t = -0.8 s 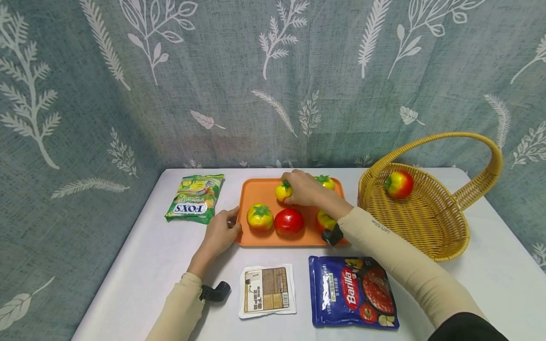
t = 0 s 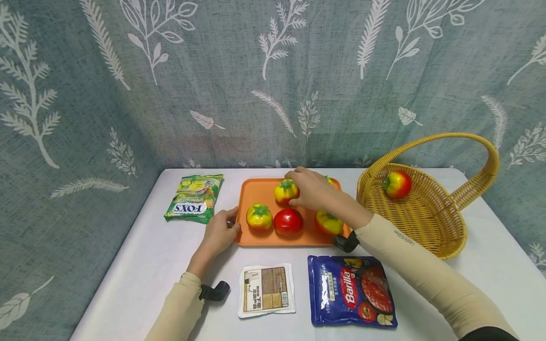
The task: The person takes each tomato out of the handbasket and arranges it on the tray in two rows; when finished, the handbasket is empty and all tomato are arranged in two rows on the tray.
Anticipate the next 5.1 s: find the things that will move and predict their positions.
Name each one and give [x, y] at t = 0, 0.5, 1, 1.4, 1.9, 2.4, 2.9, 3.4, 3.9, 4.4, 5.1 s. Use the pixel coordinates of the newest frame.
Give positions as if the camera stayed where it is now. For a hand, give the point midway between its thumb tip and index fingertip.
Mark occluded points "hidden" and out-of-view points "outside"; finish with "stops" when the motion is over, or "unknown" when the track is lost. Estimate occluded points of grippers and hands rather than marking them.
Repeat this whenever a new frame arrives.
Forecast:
right hand: [279, 191] [288, 197] [300, 207] [314, 215] [341, 224] [365, 219] [382, 206] [389, 196] [388, 189] [384, 183] [383, 180]

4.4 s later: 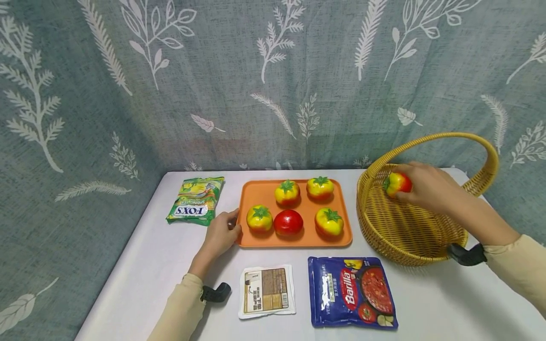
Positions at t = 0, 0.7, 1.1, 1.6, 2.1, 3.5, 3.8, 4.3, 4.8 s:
yellow-red tomato with green stem: [398, 186] [395, 186] [394, 186] [394, 189] [394, 184] [399, 201] [390, 205] [366, 206] [343, 204]
right hand: [383, 183] [383, 180] [381, 182] [381, 186] [380, 184] [384, 202] [377, 206] [355, 209] [333, 206]

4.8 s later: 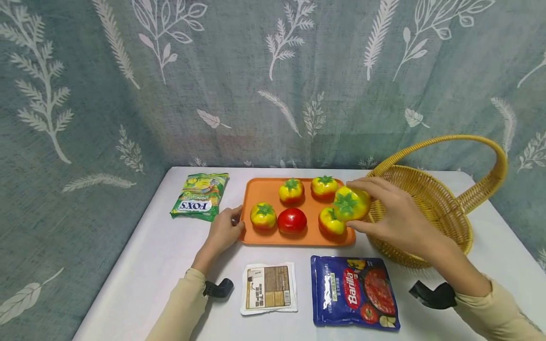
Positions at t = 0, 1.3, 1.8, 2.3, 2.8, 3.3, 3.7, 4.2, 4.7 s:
yellow-red tomato with green stem: [352, 204] [304, 182] [291, 178] [275, 177] [266, 181] [261, 184] stops
right hand: [340, 206] [293, 184] [280, 179] [263, 179] [254, 181] [251, 182] [251, 186] [250, 185] [255, 182]

